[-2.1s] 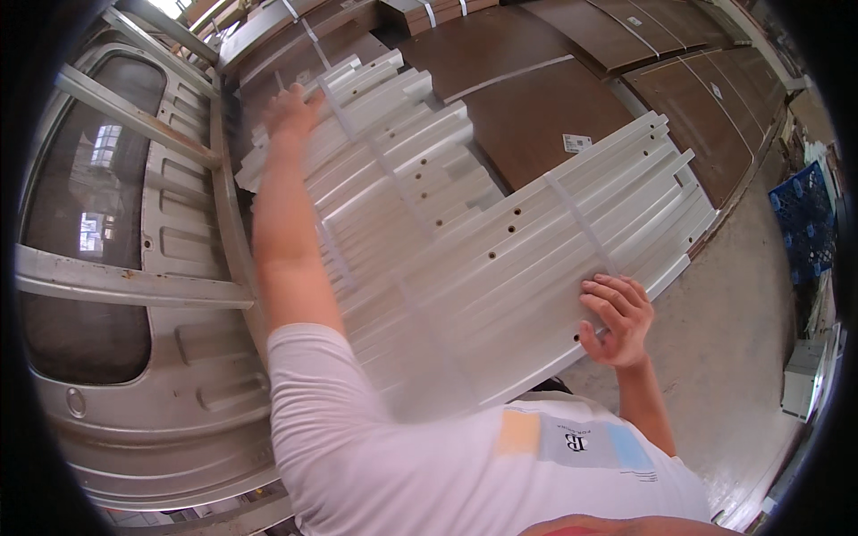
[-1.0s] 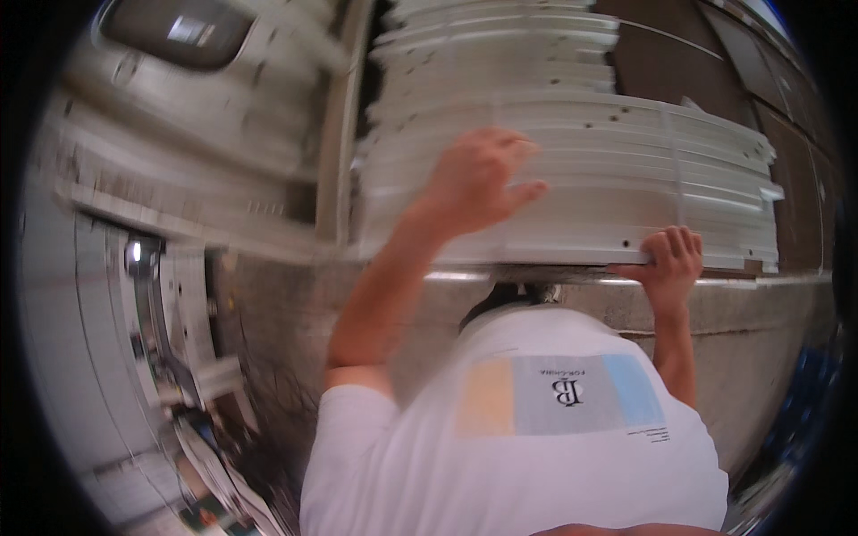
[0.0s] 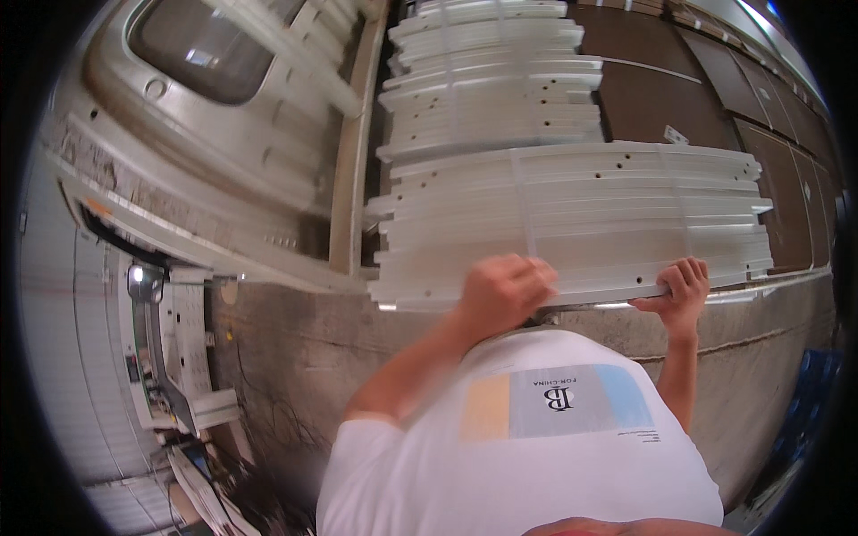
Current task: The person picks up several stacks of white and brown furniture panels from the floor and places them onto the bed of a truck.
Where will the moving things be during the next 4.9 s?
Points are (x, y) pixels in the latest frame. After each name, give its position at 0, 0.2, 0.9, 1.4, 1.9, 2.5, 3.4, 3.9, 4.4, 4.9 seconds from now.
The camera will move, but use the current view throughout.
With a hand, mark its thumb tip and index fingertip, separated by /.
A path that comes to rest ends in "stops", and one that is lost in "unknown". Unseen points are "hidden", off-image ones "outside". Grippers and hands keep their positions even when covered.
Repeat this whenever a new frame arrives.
long white panel bundle with drilled holes: (576, 221) (579, 224) (582, 226) (581, 226) (593, 229) (580, 223) (586, 212) stops
left hand: (542, 278)/(542, 273) (499, 148)/(488, 130) (450, 123)/(444, 115) (496, 33)/(478, 26) (492, 28)/(488, 27) (561, 90)/(557, 64) (440, 264)/(439, 255) (442, 261)/(441, 258) (410, 267)/(408, 260) (422, 275)/(419, 257)
right hand: (628, 301)/(669, 286) (630, 300)/(670, 288) (629, 305)/(669, 288) (631, 308)/(669, 292) (628, 306)/(666, 295) (611, 309)/(636, 296) (722, 251)/(721, 255) (724, 251)/(719, 260) (707, 252)/(705, 268) (704, 268)/(707, 261)

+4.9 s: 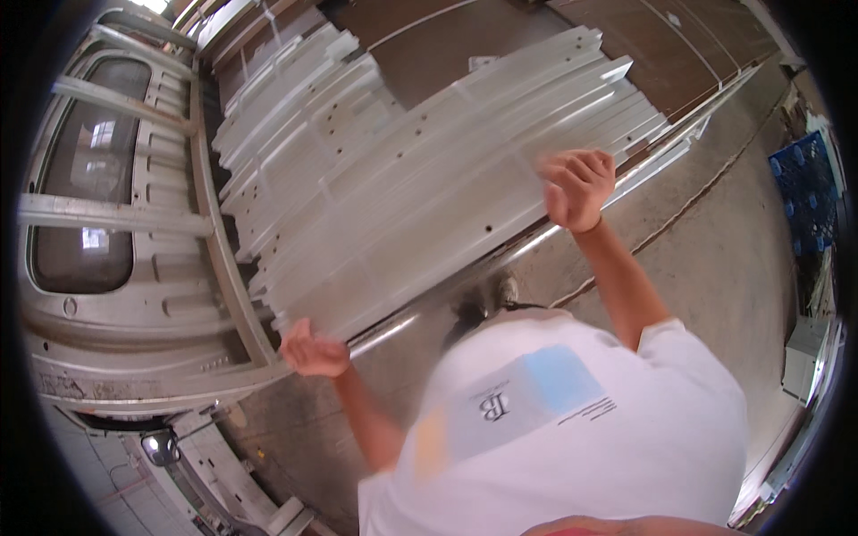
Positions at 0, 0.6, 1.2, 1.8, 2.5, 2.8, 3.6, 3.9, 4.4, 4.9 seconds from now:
left hand: (314, 338)/(306, 324) (315, 330)/(313, 321) (319, 305)/(310, 298) (326, 157)/(319, 146) (278, 138)/(265, 133) (325, 87)/(309, 73) (380, 116)/(374, 97) (580, 299)/(583, 283) (557, 318)/(555, 312) (611, 248)/(605, 244)
right hand: (564, 173)/(563, 164) (536, 168)/(547, 184) (538, 166)/(548, 182) (550, 170)/(553, 176) (548, 174)/(553, 179) (550, 180)/(556, 184) (565, 299)/(571, 287) (586, 384)/(582, 373) (647, 350)/(642, 349) (699, 321)/(693, 325)

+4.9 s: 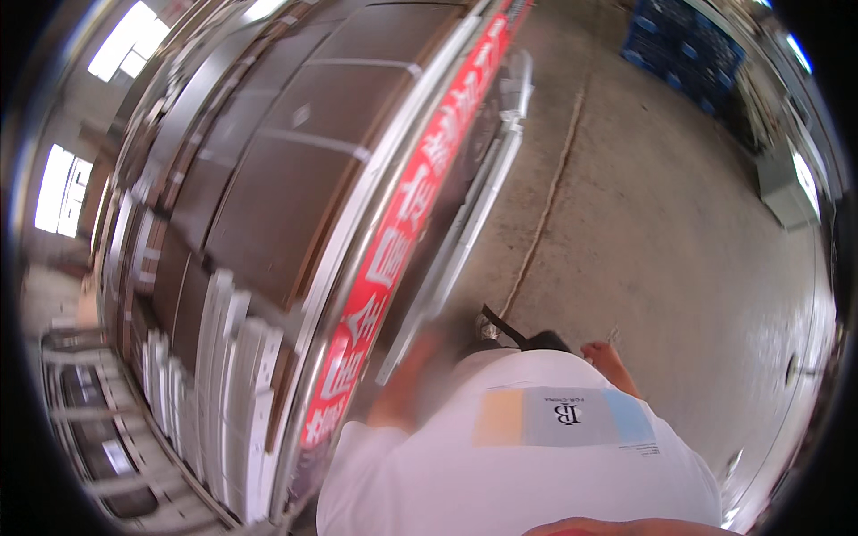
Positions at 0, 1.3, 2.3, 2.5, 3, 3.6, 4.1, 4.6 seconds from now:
bundle of narrow white strips: (516, 94) (516, 94) (523, 94) (541, 88) (611, 54) (627, 29) (605, 88) (527, 255)
left hand: (443, 337)/(441, 333) (572, 116)/(570, 121) (505, 124)/(508, 130) (517, 118)/(523, 127) (584, 78)/(579, 90) (666, 61)/(630, 67) (670, 213)/(647, 223) (652, 399)/(618, 398)
right hand: (584, 350)/(584, 353) (622, 128)/(626, 136) (525, 85)/(527, 94) (547, 81)/(552, 90) (635, 56)/(629, 57) (642, 21)/(624, 23) (613, 42)/(591, 48) (524, 185)/(503, 213)

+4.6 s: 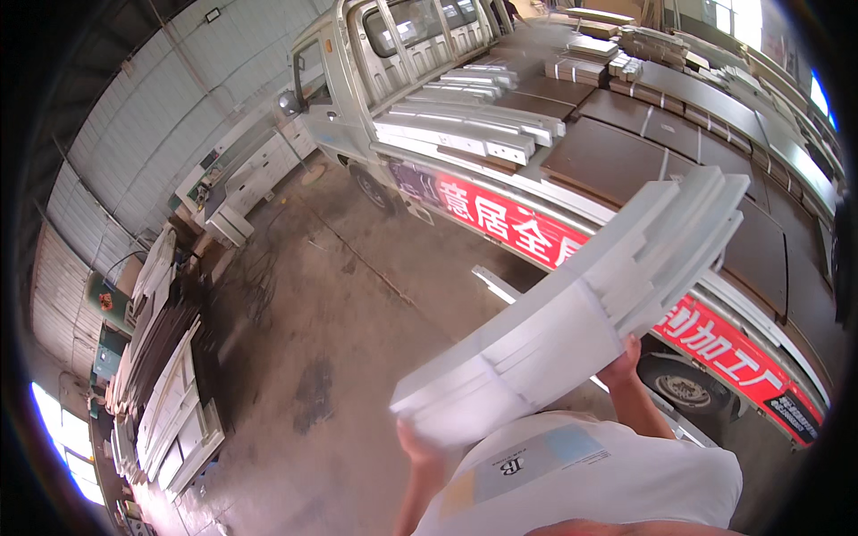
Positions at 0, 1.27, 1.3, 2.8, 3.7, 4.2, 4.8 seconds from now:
bundle of narrow white strips: (570, 322) (426, 107) (426, 107) (415, 96) (412, 96) (419, 90) (419, 90)
left hand: (401, 419)/(418, 395) (366, 158)/(374, 157) (367, 156)/(374, 154) (384, 127)/(385, 129) (386, 132)/(388, 130) (395, 173)/(398, 176) (414, 267)/(420, 269)
right hand: (625, 336)/(605, 319) (462, 92)/(461, 94) (464, 91)/(463, 93) (426, 95)/(444, 91) (403, 128)/(414, 109) (389, 152)/(395, 141) (383, 330)/(389, 332)

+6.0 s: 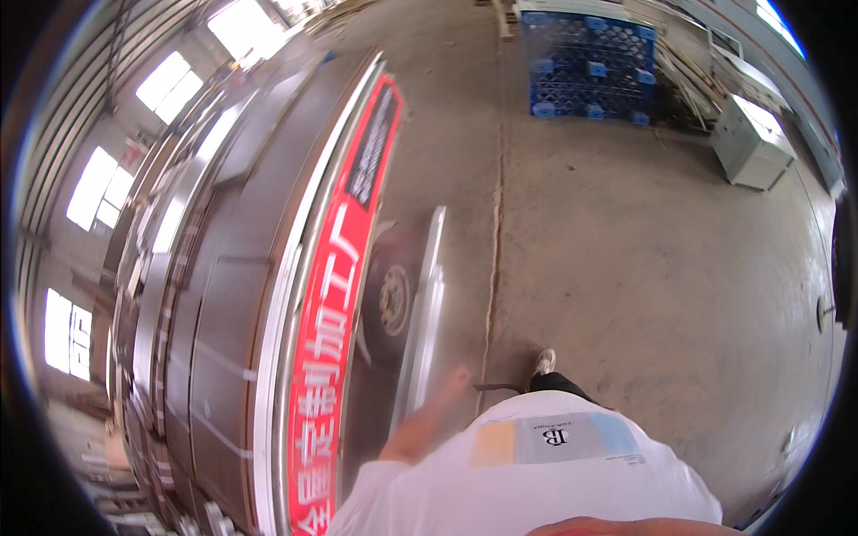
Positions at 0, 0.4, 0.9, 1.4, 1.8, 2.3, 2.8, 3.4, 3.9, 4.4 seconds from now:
left hand: (472, 377)/(471, 375) (466, 339)/(466, 340) (475, 162)/(474, 165) (471, 132)/(471, 136) (441, 105)/(440, 109) (405, 92)/(405, 96) (387, 98)/(387, 101) (320, 113)/(322, 116) (308, 120)/(310, 122) (253, 147)/(255, 148)
right hand: (596, 408)/(598, 407) (618, 263)/(620, 264) (584, 175)/(583, 178) (539, 105)/(540, 109) (501, 81)/(502, 84) (478, 76)/(480, 78) (392, 49)/(391, 50) (349, 80)/(352, 81) (293, 98)/(294, 99) (271, 123)/(273, 123)

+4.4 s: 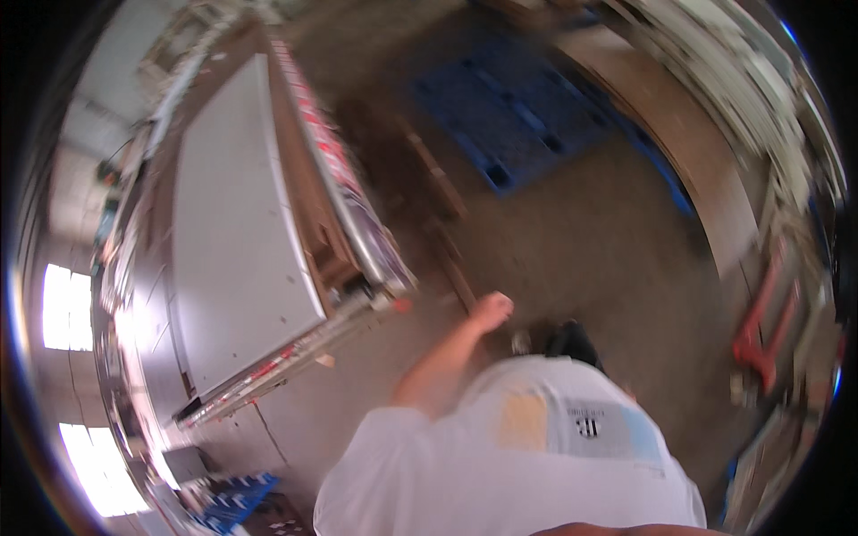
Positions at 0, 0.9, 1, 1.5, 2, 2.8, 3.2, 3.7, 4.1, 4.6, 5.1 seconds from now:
bundle of brown strips: (432, 167) (432, 167) (432, 167) (427, 157) (427, 165) (459, 164) (489, 123) (497, 192) (478, 324) (414, 444) (317, 501)
left hand: (511, 307)/(511, 308) (484, 228)/(488, 234) (480, 214)/(483, 220) (444, 165)/(435, 171) (437, 166)/(425, 169) (482, 169)/(459, 180) (550, 137)/(517, 158) (622, 280)/(607, 306) (626, 392)/(607, 415) (538, 484)/(533, 497) outside
right hand: (604, 394)/(603, 394) (555, 154)/(557, 156) (536, 158)/(538, 160) (472, 169)/(465, 169) (475, 162)/(464, 162) (517, 156)/(517, 167) (525, 132)/(519, 165) (540, 178)/(527, 218) (528, 310)/(520, 337) (444, 434)/(452, 443) (338, 489)/(354, 487)

